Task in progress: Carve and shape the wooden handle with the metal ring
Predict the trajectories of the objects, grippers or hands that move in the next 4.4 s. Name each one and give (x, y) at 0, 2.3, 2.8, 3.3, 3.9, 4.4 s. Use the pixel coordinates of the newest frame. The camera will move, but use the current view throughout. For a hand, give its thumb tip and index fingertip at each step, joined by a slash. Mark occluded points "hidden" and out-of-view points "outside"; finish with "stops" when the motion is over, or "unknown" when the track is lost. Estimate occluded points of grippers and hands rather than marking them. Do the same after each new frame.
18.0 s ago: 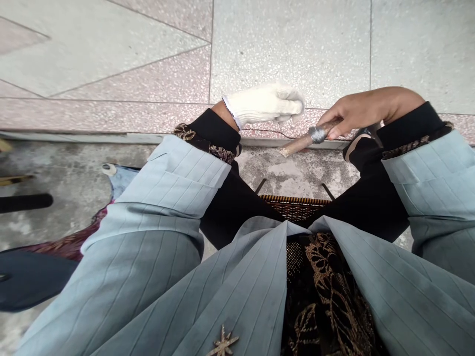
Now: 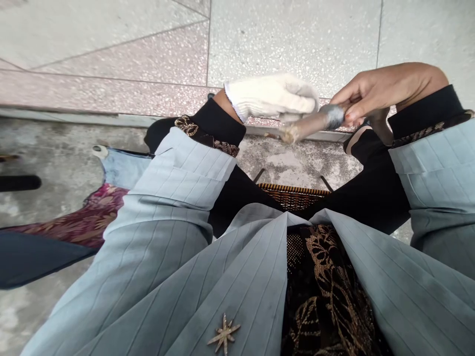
wooden handle with metal wire ring: (332, 117) (322, 105) (337, 64) (334, 59) (337, 68) (332, 90)
small reddish-brown stick tool: (272, 135) hidden (307, 134) (263, 132) (295, 145) (273, 127)
right hand: (339, 123)/(334, 126) (331, 113)/(331, 117) (339, 79)/(343, 80) (340, 75)/(344, 86) (342, 80)/(347, 83) (339, 101)/(335, 103)

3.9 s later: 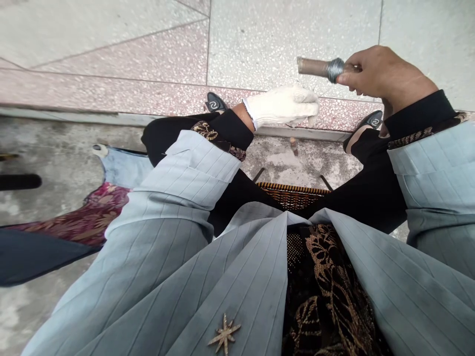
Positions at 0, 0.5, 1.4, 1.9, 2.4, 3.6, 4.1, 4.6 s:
wooden handle with metal wire ring: (335, 70) (330, 92) (325, 125) (339, 34) (327, 126) (323, 117) (332, 64) (362, 12)
small reddish-brown stick tool: (294, 145) (272, 128) (281, 125) (309, 130) (276, 139) hidden hidden (279, 134)
left hand: (321, 113)/(312, 125) (318, 93)/(311, 108) (313, 105)/(309, 112) (325, 103)/(314, 116) (309, 102)/(306, 108) (308, 94)/(306, 99) (320, 110)/(304, 119) (318, 80)/(311, 98)
right hand: (341, 82)/(346, 84) (337, 103)/(333, 105) (334, 125)/(335, 126) (335, 50)/(344, 63) (334, 132)/(330, 127) (328, 116)/(328, 114) (328, 77)/(335, 83) (362, 42)/(349, 57)

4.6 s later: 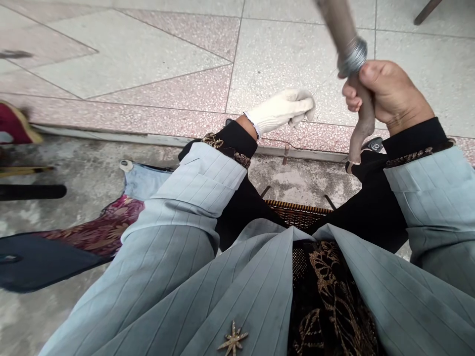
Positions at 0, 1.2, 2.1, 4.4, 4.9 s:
wooden handle with metal wire ring: (353, 58) (335, 103) (334, 125) (334, 99) (328, 110)
small reddish-brown stick tool: (286, 153) hidden (281, 163) hidden hidden
right hand: (354, 79)/(346, 90) (335, 113)/(335, 118) (338, 126)/(339, 131) (338, 110)/(340, 115) (333, 116)/(337, 115)

